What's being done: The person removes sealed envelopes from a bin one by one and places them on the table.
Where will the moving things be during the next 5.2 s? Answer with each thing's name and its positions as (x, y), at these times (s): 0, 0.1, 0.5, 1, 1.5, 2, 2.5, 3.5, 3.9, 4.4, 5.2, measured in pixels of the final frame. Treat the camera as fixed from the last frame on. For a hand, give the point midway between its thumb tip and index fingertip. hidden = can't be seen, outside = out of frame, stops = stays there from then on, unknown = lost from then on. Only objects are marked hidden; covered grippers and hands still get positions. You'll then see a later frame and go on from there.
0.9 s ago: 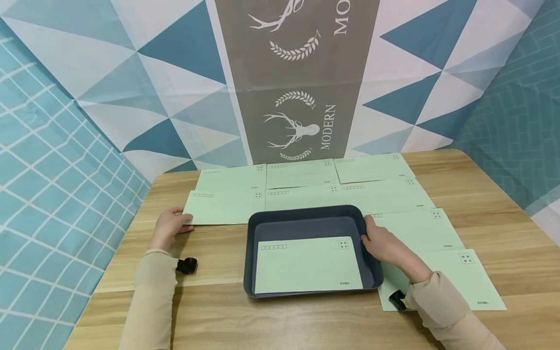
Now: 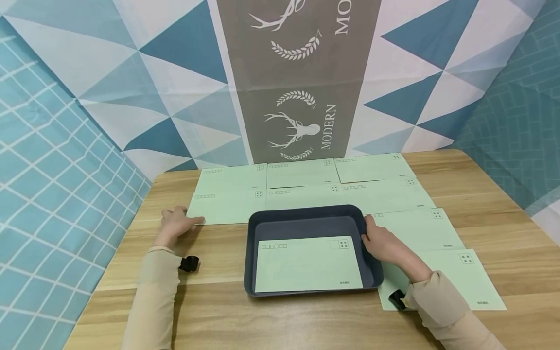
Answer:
light green envelope: (308, 263) (308, 263) (308, 263) (308, 263) (308, 262) (306, 260) (304, 252) (245, 197) (225, 195) (216, 219) (205, 246)
left hand: (186, 214) (187, 210) (239, 215) (264, 259) (266, 261) (256, 251) (257, 239) (197, 176) (176, 182) unknown

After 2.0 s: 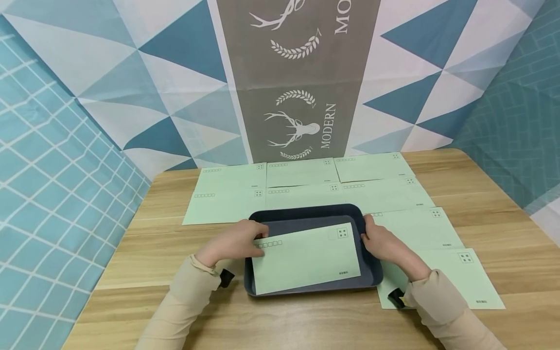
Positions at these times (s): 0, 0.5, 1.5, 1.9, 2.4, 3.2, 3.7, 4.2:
light green envelope: (305, 259) (304, 250) (244, 196) (225, 194) (216, 216) (204, 245) stops
left hand: (255, 250) (257, 238) (197, 175) (175, 181) unknown

